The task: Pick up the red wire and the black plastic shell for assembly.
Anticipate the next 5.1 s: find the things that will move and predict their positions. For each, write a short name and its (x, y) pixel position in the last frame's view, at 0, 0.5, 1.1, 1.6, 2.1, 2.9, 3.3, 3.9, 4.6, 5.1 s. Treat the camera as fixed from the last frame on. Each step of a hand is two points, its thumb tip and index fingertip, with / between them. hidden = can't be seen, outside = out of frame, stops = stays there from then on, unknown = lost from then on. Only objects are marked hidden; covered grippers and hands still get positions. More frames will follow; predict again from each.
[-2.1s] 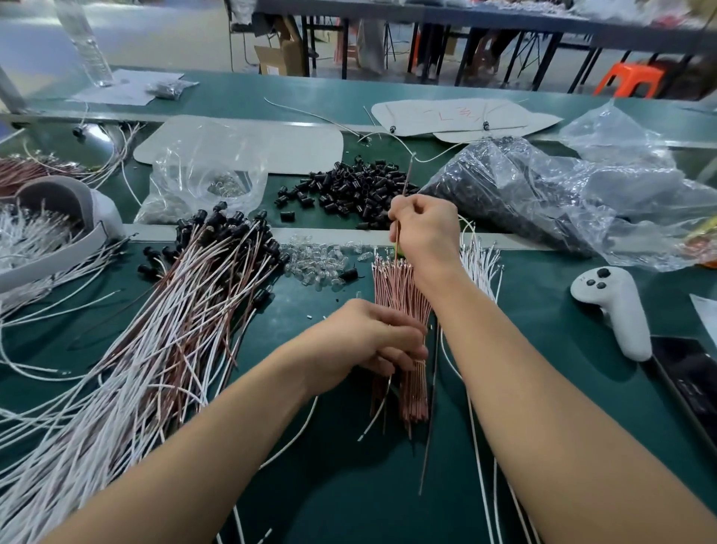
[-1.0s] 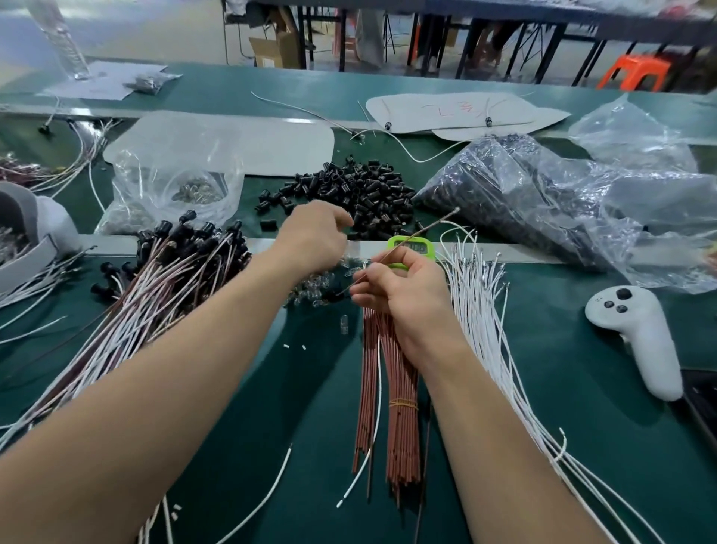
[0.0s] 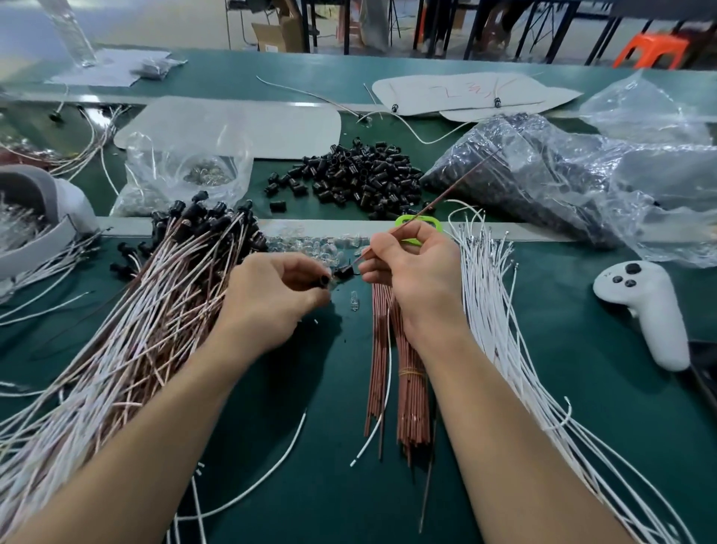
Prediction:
red wire: (421, 212) (418, 216) (417, 214) (407, 240) (400, 239) (325, 356) (312, 350) (313, 350) (311, 352) (322, 353)
black plastic shell: (324, 282) (331, 287) (333, 284) (336, 277) (344, 273) (341, 286) (331, 274) (336, 279) stops
left hand: (329, 299)/(330, 283) (340, 299)/(336, 281) (342, 296)/(340, 279) (343, 286)/(343, 268) (320, 283)/(331, 267) (351, 300)/(353, 293) (340, 287)/(336, 264) (348, 291)/(342, 265) stops
right hand: (374, 238)/(383, 243) (362, 244)/(370, 251) (357, 256)/(363, 255) (344, 272)/(348, 268) (356, 257)/(359, 261) (334, 273)/(326, 269) (344, 298)/(331, 266) (328, 303)/(316, 297) (325, 299)/(325, 303) (321, 292)/(322, 293)

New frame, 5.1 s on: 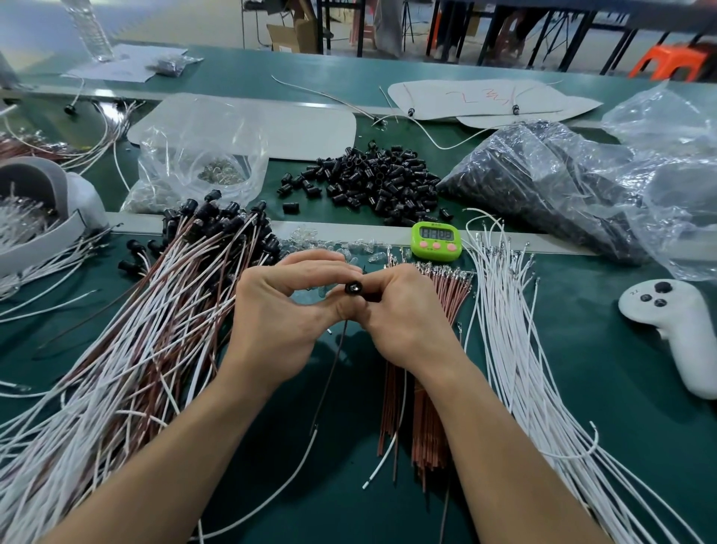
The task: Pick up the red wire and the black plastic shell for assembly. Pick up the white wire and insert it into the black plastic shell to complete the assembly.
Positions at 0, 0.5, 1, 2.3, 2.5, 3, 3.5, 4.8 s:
red wire: (334, 365) (337, 364) (332, 359) (322, 384) (322, 384) (343, 384) (331, 360) (335, 402)
black plastic shell: (353, 288) (353, 287) (331, 264) (347, 280) (348, 280) (358, 280) (299, 240) (355, 296)
white wire: hidden hidden hidden hidden hidden (418, 353) (400, 367) (428, 224)
left hand: (369, 302)/(358, 273) (366, 298)/(355, 271) (347, 278)/(337, 251) (356, 293)/(345, 277) (360, 293)/(347, 279) (372, 296)/(375, 289) (311, 250)/(319, 245) (367, 310)/(358, 298)
right hand: (334, 299)/(335, 300) (343, 307)/(337, 310) (379, 280)/(360, 254) (520, 246)/(529, 255) (576, 167)/(561, 172) (362, 195)/(353, 187) (392, 380)/(413, 388) (406, 244)/(401, 232)

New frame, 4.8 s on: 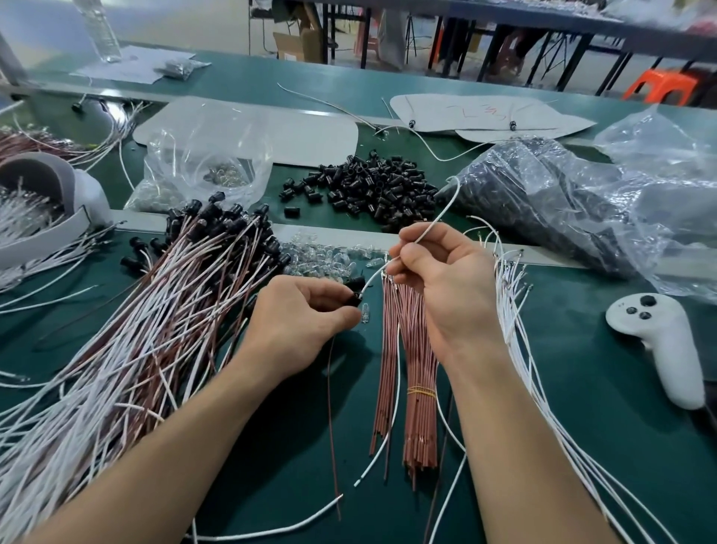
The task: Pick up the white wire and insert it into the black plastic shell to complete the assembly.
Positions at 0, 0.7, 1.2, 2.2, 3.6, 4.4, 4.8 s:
red wire: (329, 402) (332, 393) (323, 368) (322, 354) (338, 363) (333, 364) (344, 368)
black plastic shell: (353, 299) (350, 283) (320, 257) (309, 252) (342, 266) (344, 283) (336, 280)
white wire: (426, 232) (379, 220) (334, 202) (381, 324) (392, 387) (391, 391) (391, 395)
left hand: (363, 314)/(356, 301) (359, 299)/(356, 285) (329, 268)/(335, 266) (323, 259)/(318, 256) (349, 283)/(348, 261) (341, 273)/(344, 260) (330, 269)/(333, 259)
right hand: (404, 251)/(399, 239) (362, 286)/(358, 280) (341, 313)/(324, 277) (392, 288)/(377, 257) (339, 296)/(336, 305) (335, 301)/(323, 303) (338, 303)/(322, 318)

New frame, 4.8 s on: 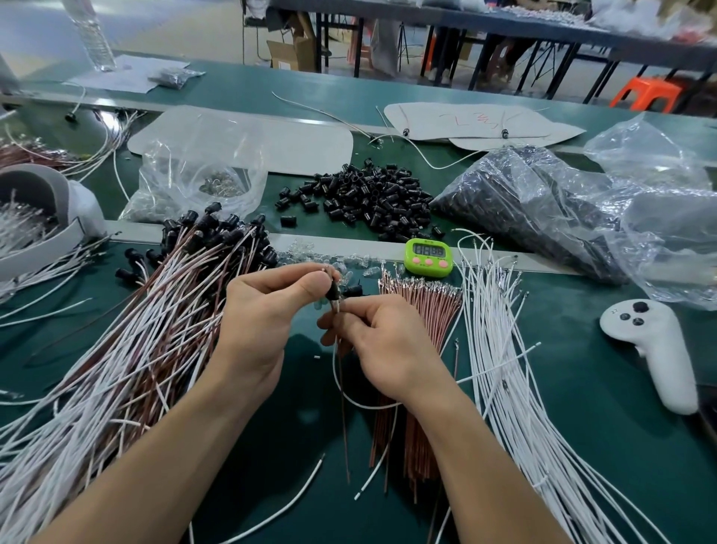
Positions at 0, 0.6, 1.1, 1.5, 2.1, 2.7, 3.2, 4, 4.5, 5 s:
red wire: (342, 379) (338, 385) (333, 385) (330, 387) (323, 387) (326, 390) (315, 389) (319, 412) (299, 427) (297, 428)
black plastic shell: (333, 290) (332, 298) (335, 296) (338, 302) (340, 303) (331, 302) (313, 305) hidden hidden hidden
white wire: (390, 406) (390, 410) (389, 409) (386, 410) (386, 413) (385, 414) (380, 410) (377, 435) (381, 452) (378, 454)
small clear bulb: hidden hidden hidden hidden hidden hidden hidden (364, 296) (361, 308) (364, 317)
left hand: (328, 281)/(331, 271) (338, 286)/(332, 275) (333, 284)/(340, 277) (337, 291)/(342, 280) (337, 290)/(343, 282) (331, 288)/(335, 283) (320, 282)/(316, 272) (355, 314)/(356, 313) (359, 321)/(360, 317) (358, 324)/(358, 322)
right hand: (335, 313)/(319, 329) (328, 310)/(329, 330) (335, 310)/(330, 326) (337, 310)/(326, 315) (328, 312)/(321, 326) (337, 313)/(324, 310) (341, 278)/(335, 277) (371, 296)/(367, 293) (369, 306)/(365, 303) (372, 315)/(369, 314)

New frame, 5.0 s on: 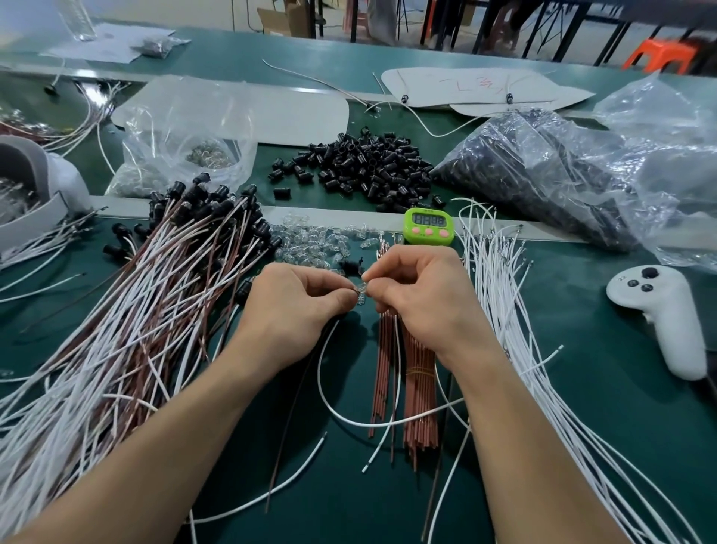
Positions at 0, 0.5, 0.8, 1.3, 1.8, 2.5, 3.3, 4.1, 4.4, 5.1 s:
red wire: (296, 402) (286, 403) (282, 406) (282, 405) (297, 398) (277, 415) (306, 400) (312, 383) (316, 378) (314, 385)
black plastic shell: hidden hidden hidden hidden (345, 312) (346, 311) (348, 309) (336, 286) (334, 279) (344, 296)
white wire: (379, 425) (376, 427) (377, 430) (382, 441) (381, 445) (379, 445) (388, 463) (403, 451) (404, 453) (397, 459)
small clear bulb: (362, 288) (361, 292) (362, 290) (361, 286) (364, 284) (353, 286) (352, 278) (339, 266) (335, 259) (344, 264)
left hand: (357, 296)/(356, 294) (360, 298)/(363, 294) (362, 296)/(366, 294) (361, 288)/(362, 280) (363, 289)/(358, 283) (355, 295)/(352, 282) (352, 287)/(356, 284) (332, 266)/(336, 266) (330, 258)/(334, 263) (342, 275)/(347, 270)
right hand: (370, 286)/(367, 285) (368, 287)/(361, 289) (367, 285)/(360, 286) (368, 282)/(361, 283) (367, 280)/(363, 279) (360, 284)/(356, 285) (349, 273)/(350, 260) (337, 298)/(343, 286) (336, 330)/(336, 328) (343, 270)/(343, 257)

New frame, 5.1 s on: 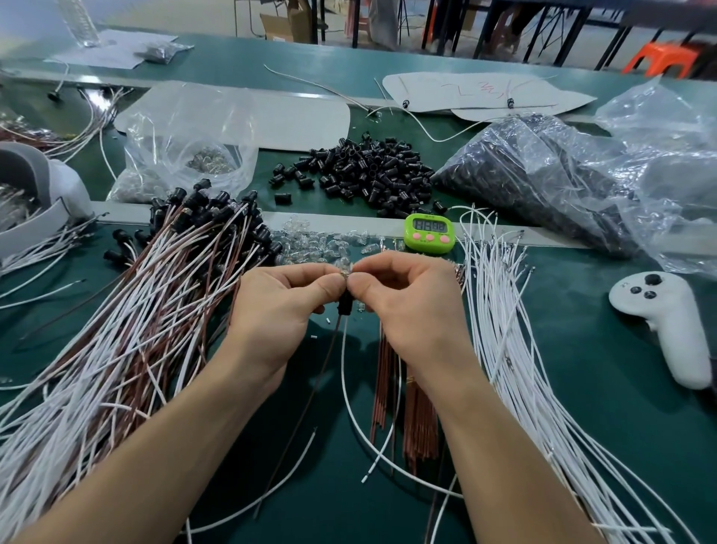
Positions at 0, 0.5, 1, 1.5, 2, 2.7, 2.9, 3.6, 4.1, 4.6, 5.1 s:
red wire: (314, 393) (317, 392) (319, 392) (323, 394) (322, 390) (321, 398) (322, 397) (316, 404) (324, 404) (326, 395) (325, 398)
black plastic shell: (345, 303) (343, 314) (344, 319) (346, 318) (343, 316) (347, 328) (347, 326) (344, 336) (348, 340) (348, 326) (351, 334)
white wire: (398, 469) (394, 471) (397, 471) (399, 471) (397, 467) (395, 483) (395, 482) (392, 489) (393, 498) (397, 479) (397, 484)
small clear bulb: (345, 270) (344, 276) (346, 274) (347, 280) (343, 275) (358, 280) (362, 284) (358, 288) (353, 285) (345, 274) (351, 280)
left hand: (343, 281)/(348, 277) (344, 281)/(345, 278) (345, 281)/(346, 272) (346, 283)/(347, 274) (340, 278)/(342, 280) (351, 289)/(359, 280) (350, 288)/(358, 280) (353, 301)/(355, 288) (361, 301)/(359, 292) (351, 290)/(350, 281) (356, 297)/(355, 290)
right hand: (343, 277)/(344, 264) (345, 288)/(344, 295) (351, 286)/(348, 290) (356, 285)/(353, 291) (365, 284)/(361, 279) (358, 278)/(370, 275) (363, 292)/(376, 292) (358, 295)/(368, 295) (352, 295)/(353, 287) (350, 292)/(355, 292) (352, 304)/(353, 303)

